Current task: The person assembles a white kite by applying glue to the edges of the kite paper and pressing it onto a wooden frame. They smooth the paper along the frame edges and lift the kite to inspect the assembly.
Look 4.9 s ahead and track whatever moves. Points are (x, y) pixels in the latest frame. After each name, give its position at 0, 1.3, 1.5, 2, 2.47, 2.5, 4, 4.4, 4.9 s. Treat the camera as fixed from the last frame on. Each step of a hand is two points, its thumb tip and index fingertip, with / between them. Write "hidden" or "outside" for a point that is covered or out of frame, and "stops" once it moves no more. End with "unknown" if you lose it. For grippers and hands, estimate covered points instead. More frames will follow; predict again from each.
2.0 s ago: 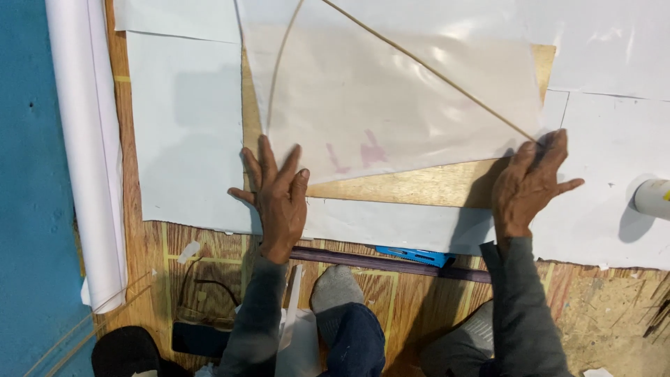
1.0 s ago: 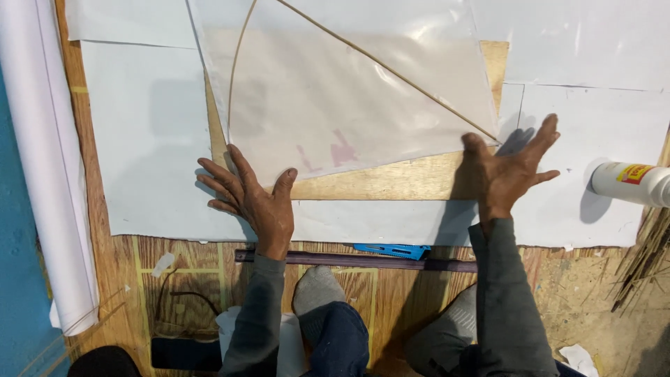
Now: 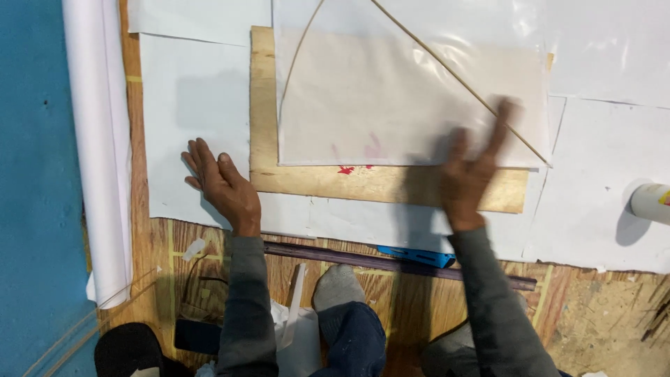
white diamond kite with bamboo frame: (408, 42) (404, 36) (403, 35) (398, 30) (401, 30) (401, 29) (335, 133) (326, 131) hidden
left hand: (225, 157)/(202, 139) (289, 154)/(248, 124) (290, 155)/(248, 125) (288, 153)/(249, 125) (282, 154)/(249, 128) (282, 154)/(249, 128) (148, 97)/(157, 87) (113, 83)/(114, 88) unknown
right hand: (463, 132)/(505, 107) (337, 136)/(344, 89) (449, 117)/(473, 75) (553, 145)/(574, 136) (540, 158)/(554, 156) (540, 159)/(555, 156) (546, 196)/(555, 160) (555, 183)/(563, 147) unknown

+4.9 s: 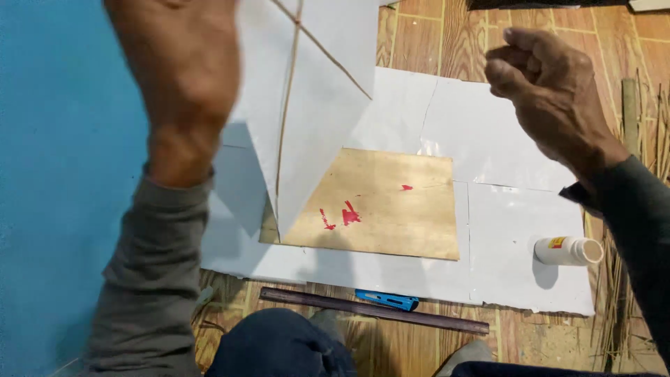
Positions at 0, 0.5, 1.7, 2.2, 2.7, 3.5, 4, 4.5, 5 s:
white diamond kite with bamboo frame: (304, 73) (413, 69) (460, 95) (439, 100) (421, 100) (412, 93) (418, 75) (423, 76) (420, 91)
left hand: outside/(216, 59) (572, 94)/(543, 88) (286, 82)/(240, 80) (250, 99)/(249, 94) (228, 92)/(230, 94) (184, 101)/(212, 107) (185, 105)/(215, 111) (188, 105)/(217, 112) (197, 106)/(222, 115)
right hand: (496, 70)/(506, 34) (575, 62)/(556, 112) (617, 76)/(608, 73) (588, 81)/(575, 77) (563, 89)/(567, 89) (561, 84)/(558, 83) (563, 82)/(569, 78) (566, 78)/(567, 73) (567, 78)/(576, 79)

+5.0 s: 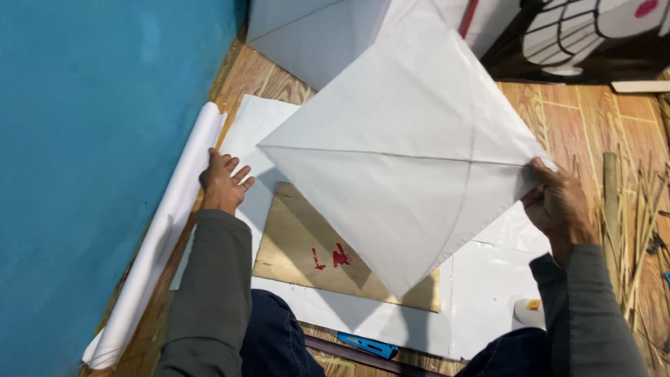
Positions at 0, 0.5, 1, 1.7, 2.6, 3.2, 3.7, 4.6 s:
white diamond kite with bamboo frame: (408, 155) (451, 126) (415, 121) (384, 157) (393, 147) (354, 45) (335, 43) hidden
left hand: (213, 150)/(234, 157) (289, 231)/(271, 215) (287, 237)/(275, 223) (287, 237)/(276, 223) (288, 236)/(275, 223) (291, 236)/(276, 221) (290, 236)/(277, 220) (285, 231)/(274, 217)
right hand: (532, 159)/(540, 162) (547, 146)/(545, 138) (496, 174)/(509, 149) (441, 252)/(412, 234) (462, 197)/(459, 180) (412, 18)/(413, 14) outside/(389, 6) unknown

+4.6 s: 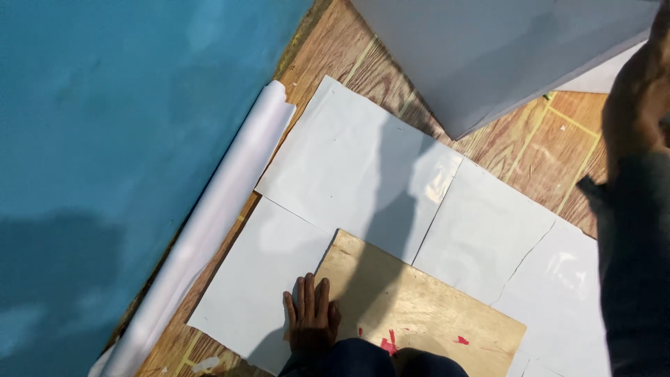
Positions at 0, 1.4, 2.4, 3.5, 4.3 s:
left hand: (334, 305)/(325, 282) (330, 310)/(324, 284) (334, 309)/(329, 292) outside outside

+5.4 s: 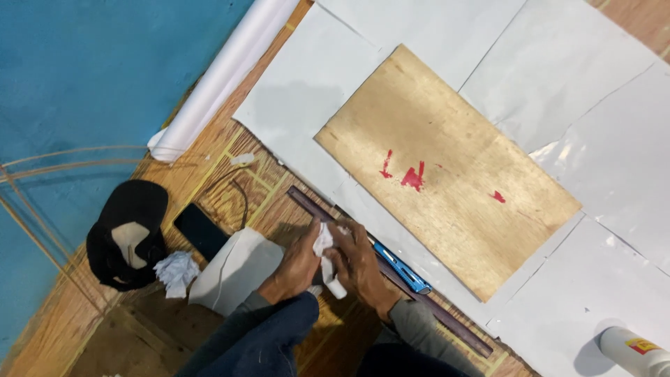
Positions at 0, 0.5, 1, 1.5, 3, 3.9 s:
long dark purple straightedge: (389, 272) (389, 272) (389, 272) (389, 272) (362, 260) (510, 342)
white paper offcut strips: (327, 251) (336, 291) (345, 252) (344, 245) (278, 206) (264, 240)
left hand: (327, 214)/(328, 210) (336, 235)/(341, 247) (346, 219)/(370, 235) (349, 229)/(346, 245) (261, 189)/(268, 191) (261, 240)/(265, 230)
right hand: (327, 250)/(325, 227) (340, 254)/(342, 257) (346, 243)/(344, 226) (346, 253)/(353, 237) (362, 265)/(366, 245) (517, 367)/(497, 366)

